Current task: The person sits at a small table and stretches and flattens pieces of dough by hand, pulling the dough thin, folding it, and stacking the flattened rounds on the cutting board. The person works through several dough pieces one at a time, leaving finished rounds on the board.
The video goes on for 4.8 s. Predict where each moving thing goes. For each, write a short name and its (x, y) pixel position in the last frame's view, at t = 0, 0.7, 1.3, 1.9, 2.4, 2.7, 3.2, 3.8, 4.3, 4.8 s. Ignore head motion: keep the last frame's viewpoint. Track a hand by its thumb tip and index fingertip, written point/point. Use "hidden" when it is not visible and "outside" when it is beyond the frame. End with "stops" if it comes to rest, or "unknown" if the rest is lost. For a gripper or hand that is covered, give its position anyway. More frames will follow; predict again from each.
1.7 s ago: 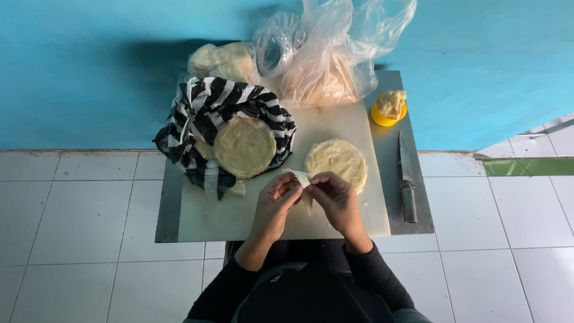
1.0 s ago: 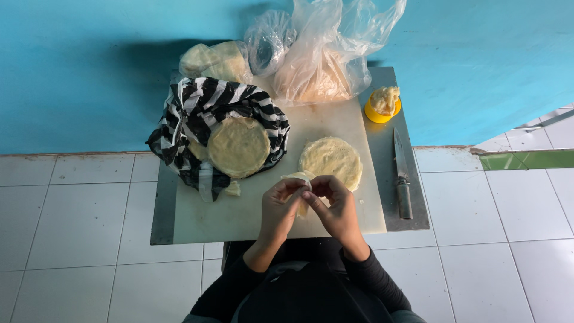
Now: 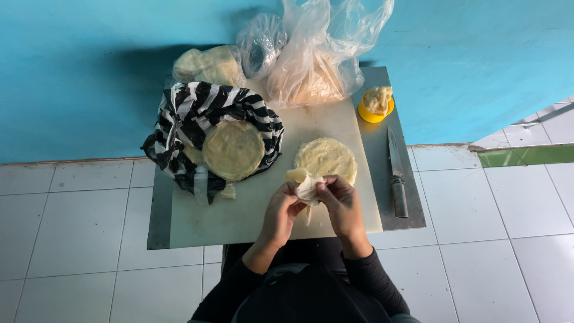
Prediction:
thin round dough sheet: (306, 187) (310, 187) (313, 194) (309, 195) (306, 181) (308, 196) (309, 179) (314, 178) (309, 192) (308, 194)
thin round dough sheet: (306, 187) (308, 187) (310, 196) (308, 196) (303, 181) (307, 198) (305, 181) (305, 183) (305, 199) (306, 207)
left hand: (293, 194)/(298, 190) (306, 190)/(308, 183) (304, 181)/(304, 174) (297, 182)/(301, 176) (290, 180)/(294, 177) (310, 182)/(307, 178) (284, 174)/(287, 172) (298, 174)/(297, 173) (300, 175)/(301, 173) (303, 181)/(303, 171)
right hand: (322, 186)/(319, 183) (315, 187)/(317, 180) (329, 181)/(329, 176) (324, 180)/(320, 176) (324, 181)/(324, 175) (315, 181)/(316, 176) (337, 171)/(330, 171) (335, 172)/(331, 170) (317, 178)/(319, 174) (316, 191)/(317, 170)

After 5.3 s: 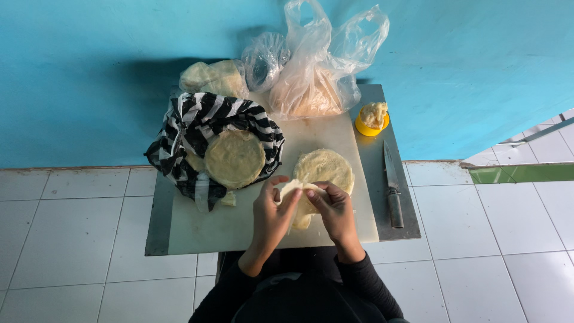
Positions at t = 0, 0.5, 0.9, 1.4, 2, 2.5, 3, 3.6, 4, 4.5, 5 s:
thin round dough sheet: (304, 197) (306, 190) (308, 183) (307, 191) (323, 187) (345, 176) (332, 143) (322, 167) (328, 174) stops
thin round dough sheet: (300, 205) (300, 195) (299, 186) (298, 214) hidden hidden (287, 188) (279, 199) (280, 198) (317, 187) (336, 141)
left hand: (300, 192)/(288, 183) (285, 186)/(292, 183) (286, 187)/(288, 184) (293, 187)/(291, 186) (328, 176)/(332, 166) (339, 169)/(337, 156) (316, 157)/(312, 157) (310, 163)/(302, 163) (308, 162)/(299, 161) (342, 190)/(352, 160) (318, 145)/(319, 132)
right hand: (310, 194)/(307, 190) (330, 182)/(319, 176) (325, 183)/(322, 181) (328, 180)/(326, 183) (349, 171)/(342, 162) (358, 162)/(352, 154) (367, 159)/(361, 157) (341, 166)/(345, 159) (345, 165)/(354, 155) (334, 188)/(324, 164) (359, 141)/(359, 137)

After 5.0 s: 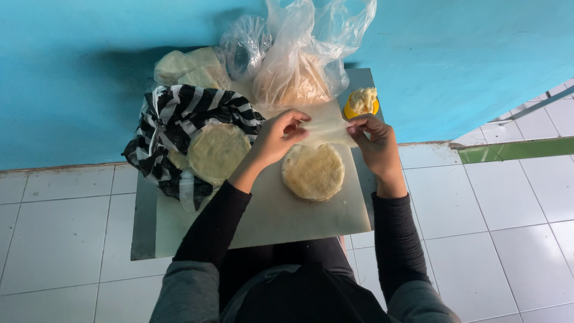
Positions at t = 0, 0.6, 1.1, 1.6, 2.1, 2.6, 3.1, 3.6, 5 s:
thin round dough sheet: (325, 131) (315, 160) (313, 168) (306, 168) stops
thin round dough sheet: (219, 153) (219, 153) (219, 153) (219, 153) (219, 153) (221, 153) (220, 154) (223, 152) (277, 165)
left hand: (307, 134)/(307, 121) (292, 183)/(295, 181) (288, 187)/(295, 187) (245, 176)/(236, 158) (233, 196)/(231, 182) (242, 197)/(241, 183) (236, 199)/(231, 187) (253, 195)/(243, 176) (238, 173)/(272, 157)
right hand: (349, 129)/(348, 125) (338, 187)/(331, 183) (341, 194)/(332, 190) (326, 184)/(319, 178) (243, 179)/(239, 175) (247, 174)/(246, 174) (241, 175)/(240, 174) (229, 121)/(229, 119) (306, 169)/(319, 158)

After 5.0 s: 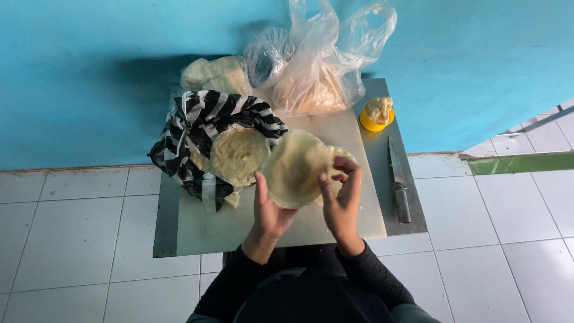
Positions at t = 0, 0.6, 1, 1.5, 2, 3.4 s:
thin round dough sheet: (297, 169) (314, 192) (289, 185) (295, 183) (297, 196) (339, 178)
left hand: (255, 177)/(287, 162) (292, 195)/(300, 182) (283, 184)/(282, 175) (273, 187)/(281, 180) (269, 186)/(269, 183) (331, 151)/(331, 144)
right hand: (322, 175)/(335, 163) (315, 181)/(309, 174) (303, 185)/(310, 166) (322, 178)/(313, 170) (304, 195)/(303, 188) (360, 167)/(352, 151)

